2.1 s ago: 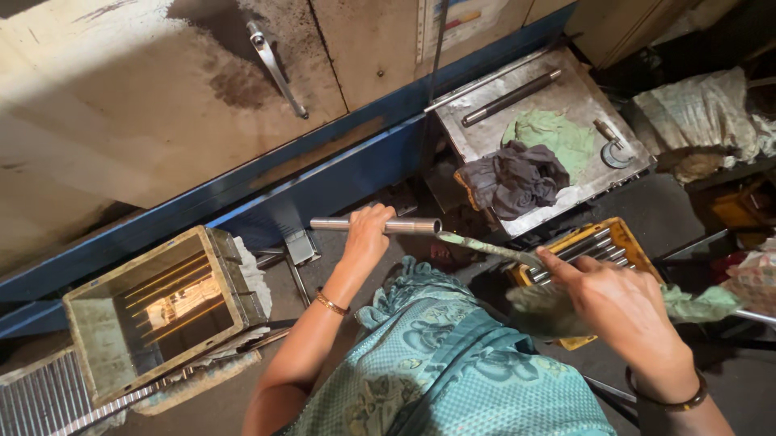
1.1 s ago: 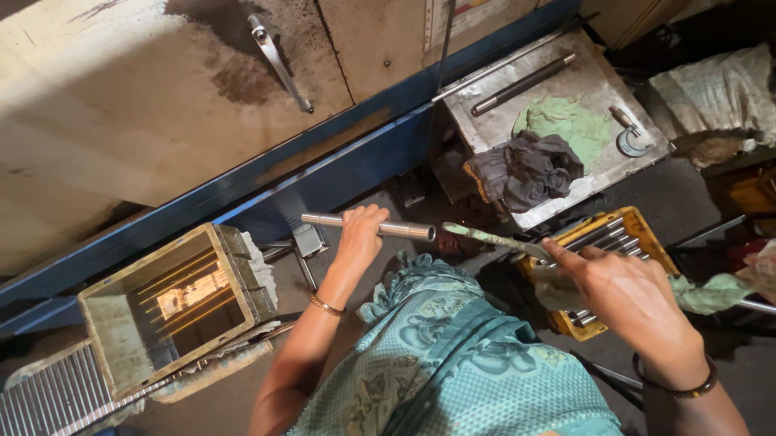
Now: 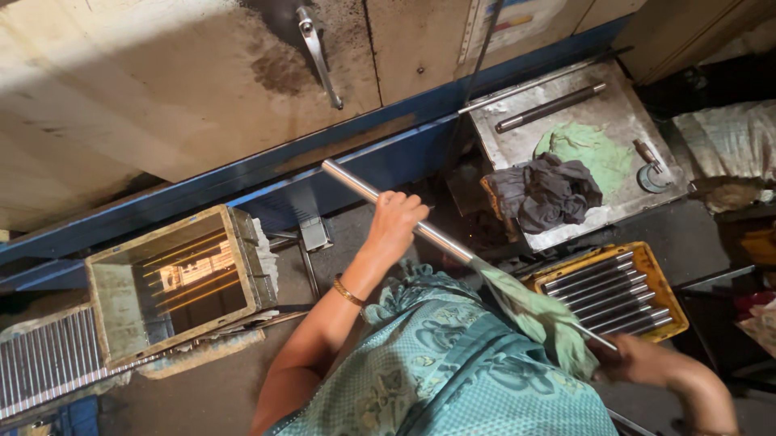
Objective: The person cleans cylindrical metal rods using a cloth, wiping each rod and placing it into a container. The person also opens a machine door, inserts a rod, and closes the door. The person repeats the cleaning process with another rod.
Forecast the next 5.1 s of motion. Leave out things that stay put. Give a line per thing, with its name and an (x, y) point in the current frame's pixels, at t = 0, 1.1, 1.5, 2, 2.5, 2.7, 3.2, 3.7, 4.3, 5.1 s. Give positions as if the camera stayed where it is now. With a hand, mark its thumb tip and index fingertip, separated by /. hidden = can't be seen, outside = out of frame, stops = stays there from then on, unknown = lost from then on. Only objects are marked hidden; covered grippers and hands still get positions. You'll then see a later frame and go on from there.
shiny hollow steel rod: (399, 212) (436, 235) (407, 261) (391, 273) (387, 228) (354, 207) (400, 188) (398, 200) (408, 212) (448, 210)
thin cleaning rod with green cloth: (527, 303) (479, 285) (393, 312) (497, 182) (647, 193) (698, 215) (659, 160) (613, 154) (609, 138) (609, 138)
left hand: (409, 223)/(422, 217) (446, 243)/(454, 240) (440, 266)/(421, 268) (420, 291)/(388, 296) (382, 237)/(363, 241) (347, 207)/(335, 215) (357, 182)/(368, 183) (353, 194)/(365, 193) (373, 195)/(380, 202) (414, 190)/(422, 195)
right hand: (595, 375)/(581, 344) (512, 269)/(478, 245) (478, 205)/(452, 222) (528, 146)/(515, 152) outside outside (707, 66)/(706, 67) (614, 99)/(637, 75) (557, 127)/(556, 105) (491, 223)/(475, 221)

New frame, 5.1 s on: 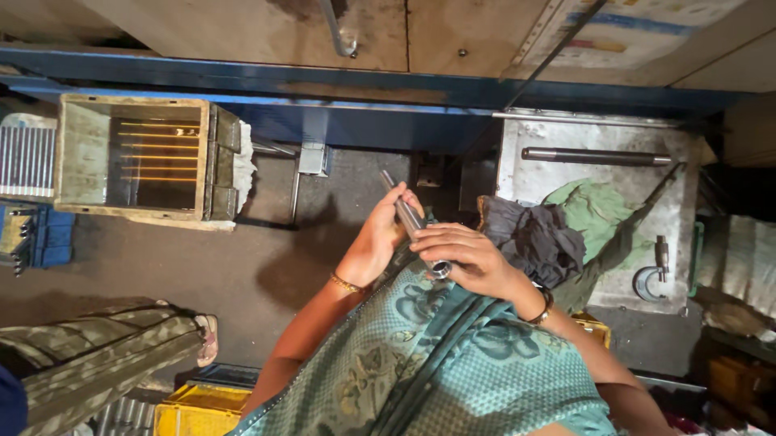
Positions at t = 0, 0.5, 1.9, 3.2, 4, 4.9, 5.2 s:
shiny hollow steel rod: (415, 224) (405, 222) (416, 219) (407, 211) (378, 234) (371, 235) (380, 235)
left hand: (398, 181)/(404, 190) (392, 226)/(385, 199) (418, 194)/(424, 203) (410, 222)/(393, 201) (405, 240)/(393, 230) (395, 248)/(394, 238) (399, 250)/(400, 235)
right hand: (441, 265)/(426, 255) (443, 255)/(439, 232) (409, 261)/(403, 233) (400, 223)/(406, 198) (422, 252)/(413, 237) (458, 243)/(437, 245) (452, 254)/(445, 249)

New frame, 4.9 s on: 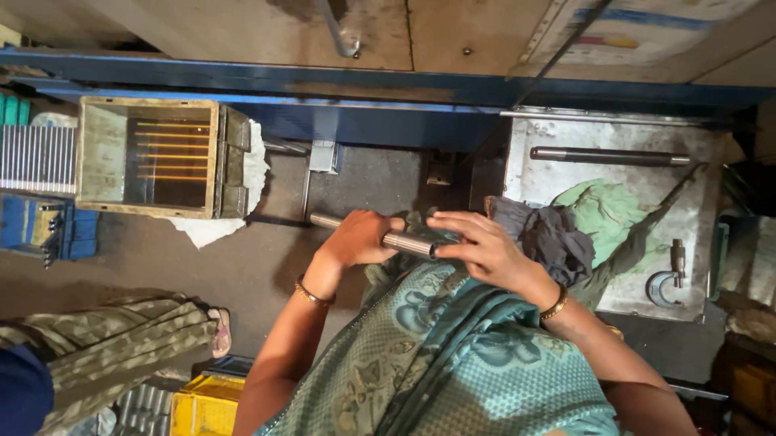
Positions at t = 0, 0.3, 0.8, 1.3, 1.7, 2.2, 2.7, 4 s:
shiny hollow steel rod: (373, 235) (383, 236) (394, 237) (394, 236) (397, 238) (398, 238) (368, 196) (432, 240)
left hand: (397, 248)/(397, 239) (401, 251)/(403, 236) (409, 254)/(405, 240) (407, 251)/(401, 238) (406, 256)/(404, 241) (407, 250)/(409, 237) (327, 168)/(332, 185) (447, 204)/(444, 216)
right hand: (461, 245)/(438, 247) (454, 256)/(447, 252) (485, 248)/(474, 249) (477, 252)/(471, 252) (469, 258)/(463, 255) (467, 244)/(458, 231) (490, 230)/(486, 199) (428, 278)/(420, 247)

